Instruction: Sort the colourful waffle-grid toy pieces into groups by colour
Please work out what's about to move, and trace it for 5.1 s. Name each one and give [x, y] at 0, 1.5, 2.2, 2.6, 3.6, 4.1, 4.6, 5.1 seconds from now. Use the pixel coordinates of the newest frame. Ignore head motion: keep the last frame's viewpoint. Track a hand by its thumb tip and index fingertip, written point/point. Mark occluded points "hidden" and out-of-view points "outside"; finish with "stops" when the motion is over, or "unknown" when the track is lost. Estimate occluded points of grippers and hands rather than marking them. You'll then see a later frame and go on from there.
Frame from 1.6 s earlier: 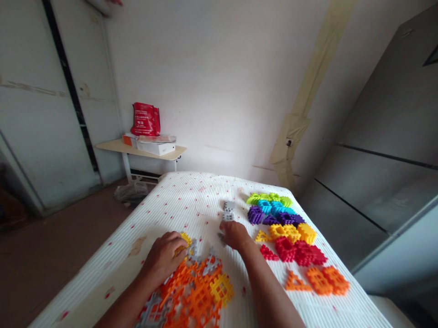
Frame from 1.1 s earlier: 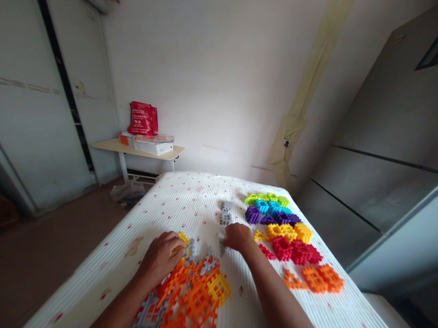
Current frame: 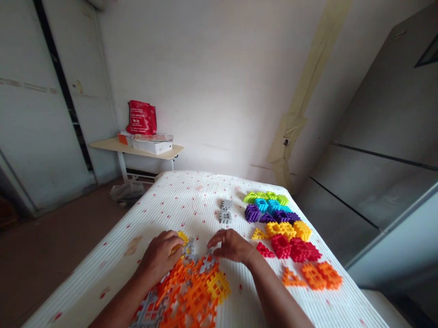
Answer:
grey triangle piece: [208, 261] [224, 235] [222, 233] [222, 234] hidden hidden hidden hidden
grey triangle piece: [190, 248] [190, 248] [190, 248] [190, 248] [212, 235] [223, 232] stops
right hand: [216, 252]/[210, 246] [233, 244]/[227, 233] [229, 238]/[224, 228] [229, 238]/[223, 227] [216, 240]/[206, 236] [235, 235]/[227, 230] [236, 236]/[227, 231] [231, 237]/[224, 230]

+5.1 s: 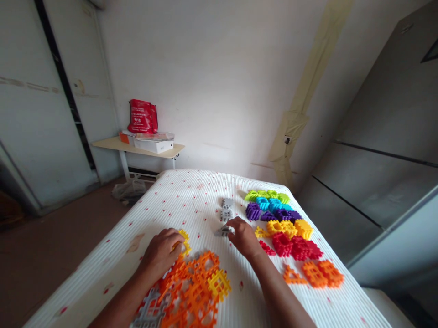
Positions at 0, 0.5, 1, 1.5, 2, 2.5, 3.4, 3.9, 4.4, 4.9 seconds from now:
grey square waffle piece: hidden hidden hidden hidden hidden hidden [163, 265] [177, 251] [194, 230] [186, 236]
grey triangle piece: hidden hidden [200, 263] [226, 229] stops
left hand: [177, 244]/[183, 245] [176, 244]/[183, 246] [176, 243]/[182, 246] [177, 243]/[183, 246] [178, 244]/[183, 246] [177, 244]/[183, 244] [159, 232]/[164, 229] [160, 231]/[165, 229] [180, 232]/[184, 239] [179, 238]/[179, 232]
right hand: [232, 235]/[224, 228] [213, 260]/[204, 263] [204, 261]/[194, 262] [238, 232]/[229, 227] [236, 234]/[228, 229] [236, 235]/[227, 224] [169, 262]/[172, 252] [188, 244]/[185, 243] [206, 232]/[201, 232] [193, 248]/[194, 236]

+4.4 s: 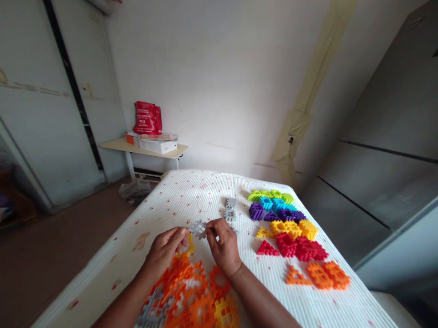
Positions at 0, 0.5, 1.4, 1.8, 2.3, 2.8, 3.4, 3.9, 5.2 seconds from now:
grey square window piece: [152, 308] [152, 308] [152, 308] [152, 308] [152, 308] [152, 308] [145, 307] [179, 275] [217, 220]
grey square waffle piece: [198, 229] [191, 234] [230, 211] [230, 214] [229, 213] [229, 216] [229, 216] [229, 216] hidden
left hand: [184, 231]/[188, 238] [183, 236]/[183, 231] [183, 233]/[183, 229] [182, 233]/[182, 230] [169, 231]/[169, 229] [163, 239]/[164, 239] [165, 234]/[164, 233] [189, 237]/[191, 236] [180, 232]/[182, 231]
right hand: [210, 231]/[206, 231] [198, 247]/[198, 235] [239, 216]/[233, 208] [239, 217]/[232, 212] [237, 217]/[229, 211] [177, 306]/[177, 293] outside/[142, 290] [193, 251]/[196, 245] [223, 232]/[217, 212]

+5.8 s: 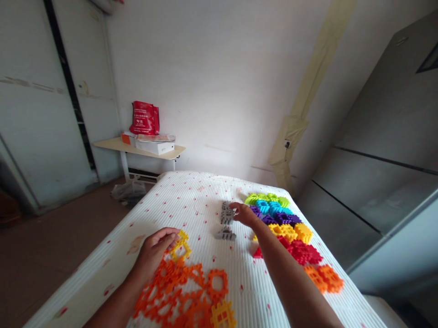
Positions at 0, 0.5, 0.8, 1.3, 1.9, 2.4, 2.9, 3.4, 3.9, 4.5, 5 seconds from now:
yellow square window piece: [223, 315] [223, 315] [223, 315] [223, 315] [211, 302] [202, 293] stops
yellow square window piece: [181, 238] [181, 238] [181, 238] [181, 238] [181, 238] [181, 238] [183, 235] [220, 238] [230, 255] [226, 267] [228, 263]
pile of orange waffle pieces: [181, 295] [181, 295] [181, 295] [198, 318] [182, 303] [198, 305] [185, 291] stops
lime green triangle piece: hidden hidden hidden hidden [169, 321] [165, 314] [165, 314] [165, 314] [165, 314] hidden hidden
left hand: [176, 234]/[177, 234] [176, 234]/[178, 233] [175, 233]/[177, 234] [187, 303]/[195, 254] outside/[173, 288] [167, 267]/[173, 251] [177, 241]/[180, 236] [211, 246]/[210, 241] [223, 261]/[225, 249] [219, 258]/[213, 250] [223, 260]/[213, 252]
right hand: [237, 219]/[228, 207] [237, 219]/[226, 208] [235, 224]/[225, 209] outside/[225, 293] outside/[197, 277] [197, 310]/[201, 268] [203, 294]/[205, 265] [234, 262]/[234, 248] [230, 270]/[236, 245] [232, 280]/[227, 254] [222, 283]/[227, 258]

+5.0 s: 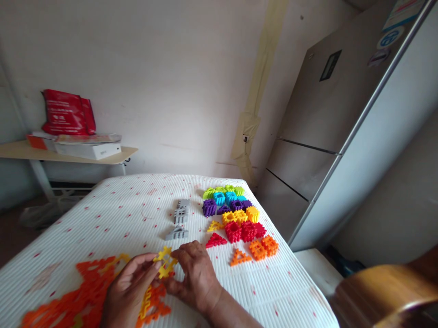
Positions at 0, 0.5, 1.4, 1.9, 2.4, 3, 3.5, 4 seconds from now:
yellow square window piece: [146, 302] [146, 302] [146, 302] [135, 306] [147, 286] [139, 268] [149, 269] [158, 268]
yellow square window piece: [165, 262] [245, 211] [247, 211] [251, 214] stops
left hand: [161, 261]/[154, 257] [159, 259]/[154, 252] [158, 260]/[153, 252] [125, 299]/[136, 288] [137, 299]/[148, 293] [126, 269]/[137, 260] [141, 257]/[148, 247] [149, 263]/[154, 255]
right hand: [160, 285]/[168, 258] [247, 215]/[247, 210] [243, 216]/[244, 213] [199, 253]/[197, 259] [191, 263]/[193, 271] [190, 265]/[191, 273] [163, 272]/[162, 260] [168, 263]/[169, 257]

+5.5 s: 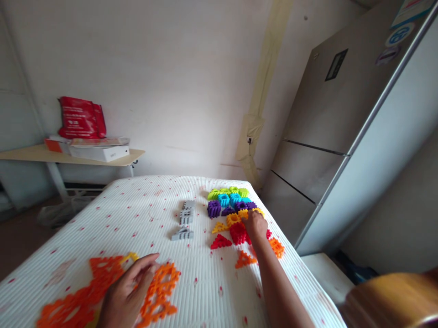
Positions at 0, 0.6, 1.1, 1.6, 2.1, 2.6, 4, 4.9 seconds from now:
yellow ring piece: [129, 260] [129, 260] [129, 263] [129, 257] [116, 246] [157, 258] [229, 215] [231, 217]
left hand: [152, 266]/[156, 259] [119, 267]/[128, 259] [124, 274]/[131, 266] [124, 268]/[129, 263] [117, 260]/[117, 254] [152, 270]/[154, 268] [133, 263]/[132, 258] [116, 265]/[119, 260]
right hand: [245, 217]/[248, 216] [189, 274]/[182, 270] [177, 281]/[178, 286] [178, 282]/[178, 285] [178, 278]/[177, 285] [179, 265]/[178, 256] [228, 220]/[232, 214] [228, 218]/[233, 217]

